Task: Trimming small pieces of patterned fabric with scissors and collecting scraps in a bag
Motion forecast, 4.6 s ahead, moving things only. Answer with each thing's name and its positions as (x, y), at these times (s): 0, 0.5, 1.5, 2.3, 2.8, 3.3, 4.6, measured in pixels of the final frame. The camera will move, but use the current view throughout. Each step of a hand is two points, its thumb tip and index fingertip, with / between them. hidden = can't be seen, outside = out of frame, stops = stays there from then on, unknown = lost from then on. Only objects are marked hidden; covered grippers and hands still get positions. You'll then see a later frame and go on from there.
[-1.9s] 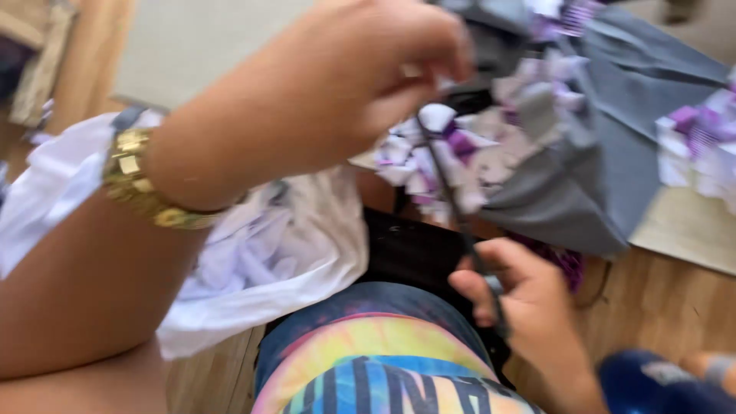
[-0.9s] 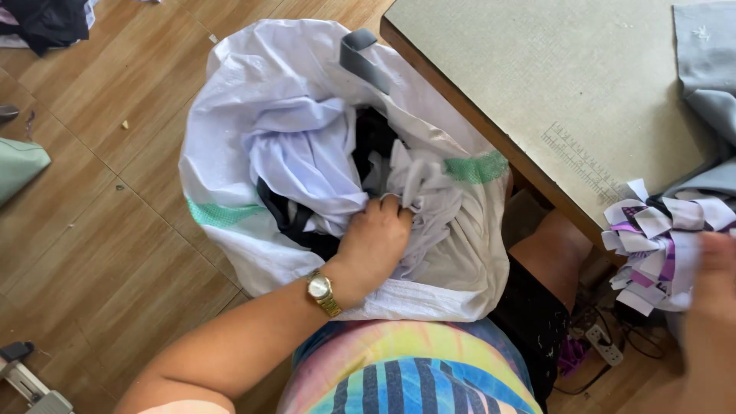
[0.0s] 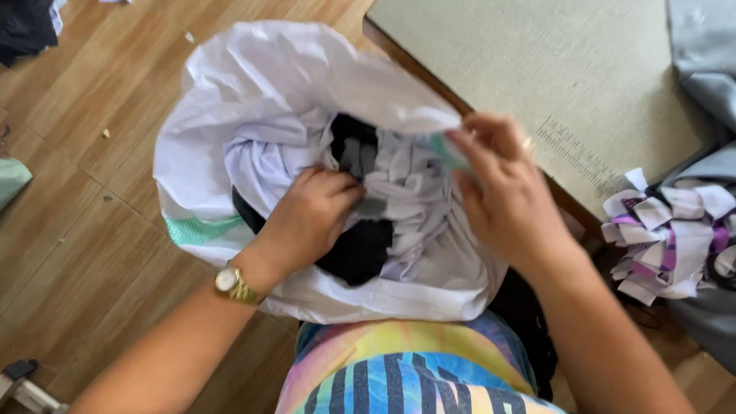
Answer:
white woven sack with green stripe: (328, 178) (336, 172) (355, 162) (356, 162) (341, 189) (348, 168) (365, 223)
bunch of white, black and purple fabric scraps: (339, 184) (349, 182) (368, 187) (372, 193) (386, 142) (362, 224) (391, 169)
left hand: (348, 206)/(363, 196) (398, 123)/(403, 121) (420, 148)/(414, 124) (389, 154)/(382, 116) (413, 194)/(396, 129) (367, 318)/(405, 239) (392, 142)/(389, 140)
right hand: (453, 169)/(446, 133) (490, 61)/(468, 67) (507, 52)/(484, 54) (520, 36)/(503, 33) (448, 91)/(482, 45) (458, 76)/(491, 34) (413, 207)/(428, 167)

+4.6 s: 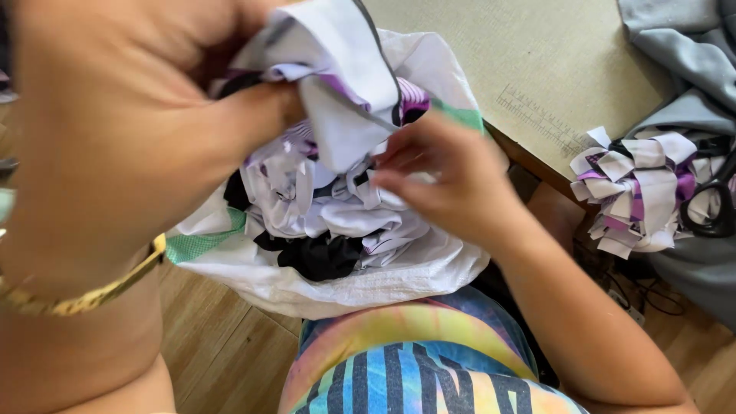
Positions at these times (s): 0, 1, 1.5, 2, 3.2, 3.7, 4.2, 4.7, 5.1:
white woven sack with green stripe: (328, 201) (328, 201) (352, 207) (334, 142) stops
bunch of white, black and purple fabric scraps: (328, 138) (293, 200) (219, 169) (308, 167) (336, 170) (288, 150) (299, 115) stops
purple and black patterned crescent fabric: hidden hidden hidden hidden hidden hidden (421, 149) (410, 152) (403, 105)
left hand: (324, 112)/(317, 108) (238, 45)/(237, 28) (143, 65)/(256, 80) (219, 214)/(280, 214) (295, 126)/(301, 108) (258, 146)/(257, 123) (373, 208)/(365, 94) (406, 183)/(397, 119) (363, 89)/(356, 116)
right hand: (372, 183)/(382, 144) (330, 148)/(340, 100) (366, 120)/(355, 104) (387, 116)/(376, 122) (389, 124)/(358, 114) (418, 181)/(426, 177) (462, 136)/(430, 121) (424, 149)/(414, 141) (469, 110)/(485, 94)

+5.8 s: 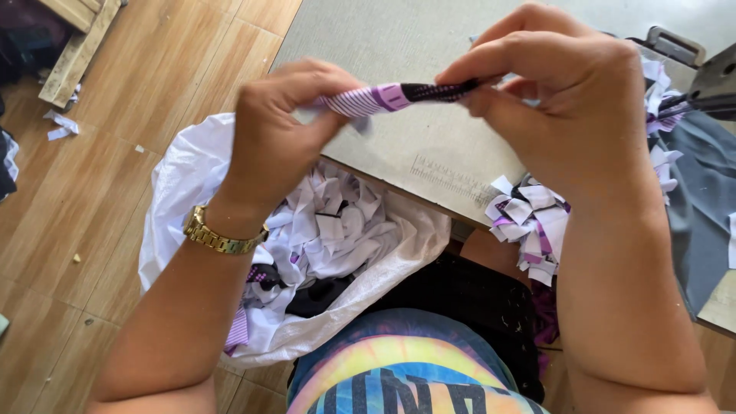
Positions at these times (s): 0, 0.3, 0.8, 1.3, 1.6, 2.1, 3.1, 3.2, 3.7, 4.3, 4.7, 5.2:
black tailor's scissors: (622, 149) (622, 149) (622, 149) (633, 174) (577, 218) (500, 245) (457, 246) (456, 244) (473, 243) (472, 244) (463, 245) (473, 232)
purple and black patterned crescent fabric: (391, 98) (392, 138) (388, 120) (384, 115) (385, 115) (392, 122) (390, 129) stops
left hand: (370, 114)/(371, 104) (319, 118)/(356, 96) (364, 123)/(350, 87) (397, 198)/(389, 143) (384, 177)/(375, 142) (398, 196)/(394, 149) (404, 215)/(397, 170) (402, 214)/(397, 173) (397, 196)/(385, 159) (403, 203)/(392, 157) (416, 213)/(397, 160) (395, 201)/(383, 168)
right hand: (450, 92)/(445, 75) (512, 138)/(499, 116) (620, 226)/(640, 204) (635, 236)/(643, 226) (597, 321)/(581, 289) (565, 319)/(510, 303) (505, 322)/(473, 323) (505, 321)/(472, 321) (522, 325)/(486, 317) (519, 325)/(484, 318) (511, 325)/(477, 320) (512, 310)/(479, 304)

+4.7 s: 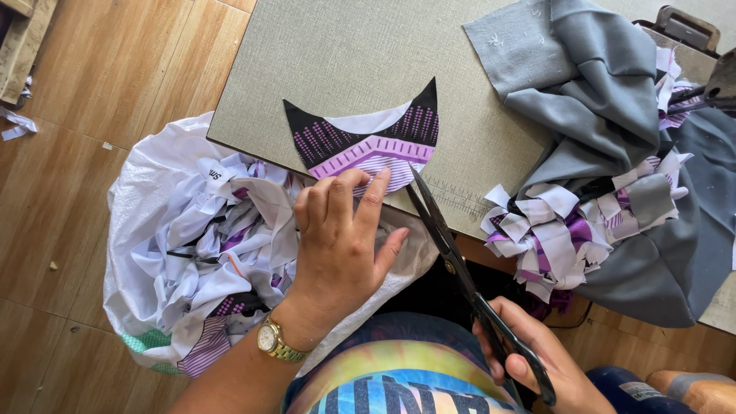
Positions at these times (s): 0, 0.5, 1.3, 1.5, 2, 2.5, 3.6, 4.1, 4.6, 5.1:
black tailor's scissors: (460, 269) (470, 254) (466, 252) (465, 250) (458, 249) (451, 237) (433, 220) (438, 211) (463, 223) (475, 236)
purple and black patterned crescent fabric: (368, 144) (371, 142) (369, 135) (371, 135) (370, 135) (370, 133) (369, 134) (371, 132) (362, 137) (343, 114)
left hand: (407, 230)/(384, 173) (384, 218)/(369, 183) (391, 230)/(395, 191) (389, 231)/(392, 194) (389, 233)/(393, 192) (390, 233)/(393, 194) (391, 237)/(395, 197) (391, 238)/(394, 200) (365, 209)/(355, 186) (358, 185)/(345, 138)
right hand: (513, 354)/(475, 336) (514, 336)/(476, 319) (512, 337)/(480, 318) (509, 337)/(484, 318) (485, 320)/(477, 316) (468, 304)/(471, 308) (439, 284)/(445, 287) (452, 276)/(453, 287) (491, 280)/(470, 289) (506, 303)/(483, 304)

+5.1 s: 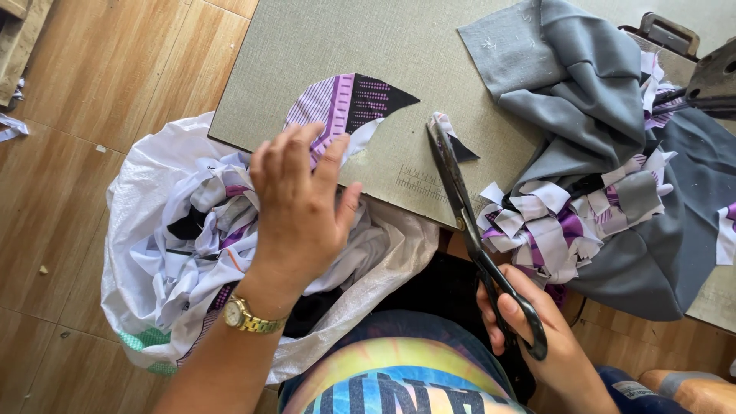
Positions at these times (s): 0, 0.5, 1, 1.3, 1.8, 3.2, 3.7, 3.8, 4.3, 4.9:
black tailor's scissors: (471, 232) (449, 237) (439, 227) (437, 225) (437, 219) (463, 260) (440, 243) (441, 241) (431, 221) (423, 203)
purple and black patterned crescent fabric: (343, 113) (348, 120) (341, 120) (340, 119) (343, 120) (354, 133) (356, 135) (357, 135) (356, 140) (351, 141)
left hand: (358, 183)/(344, 136) (362, 195)/(357, 146) (360, 197)/(357, 149) (362, 199)/(358, 149) (364, 203)/(360, 153) (379, 225)/(368, 165) (378, 230)/(372, 171) (378, 230)/(372, 172) (377, 234)/(372, 176) (375, 235)/(372, 177)
right hand: (502, 297)/(480, 300) (483, 303)/(468, 303) (463, 293)/(467, 297) (458, 287)/(461, 293) (455, 281)/(463, 290) (496, 332)/(486, 336) (460, 308)/(457, 308) (459, 308)/(463, 312) (447, 285)/(451, 291) (438, 263)/(448, 270)

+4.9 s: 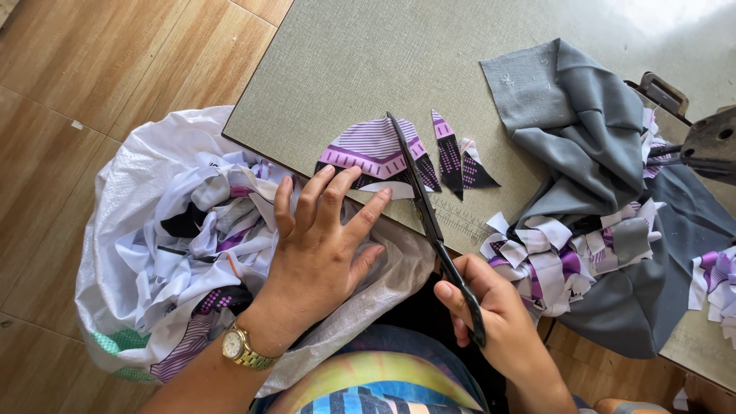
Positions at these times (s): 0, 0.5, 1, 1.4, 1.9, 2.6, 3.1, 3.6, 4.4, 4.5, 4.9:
black tailor's scissors: (430, 224) (476, 279) (445, 266) (445, 261) (443, 247) (428, 229) (439, 215) (441, 291) (427, 262) (425, 260) (415, 233)
left hand: (379, 252)/(386, 194) (367, 218)/(359, 164) (368, 228)/(370, 182) (369, 228)/(370, 181) (369, 229)/(365, 174) (391, 250)/(397, 203) (391, 247)/(396, 193) (361, 227)/(368, 182) stops
right hand: (441, 286)/(448, 293) (501, 349)/(486, 347) (469, 336)/(460, 337) (466, 329)/(469, 333) (455, 313)/(468, 320) (442, 289)/(446, 297) (452, 278)/(459, 290) (468, 362)/(466, 362) (436, 323)/(453, 328) (437, 321)/(455, 328) (425, 293)/(441, 298)

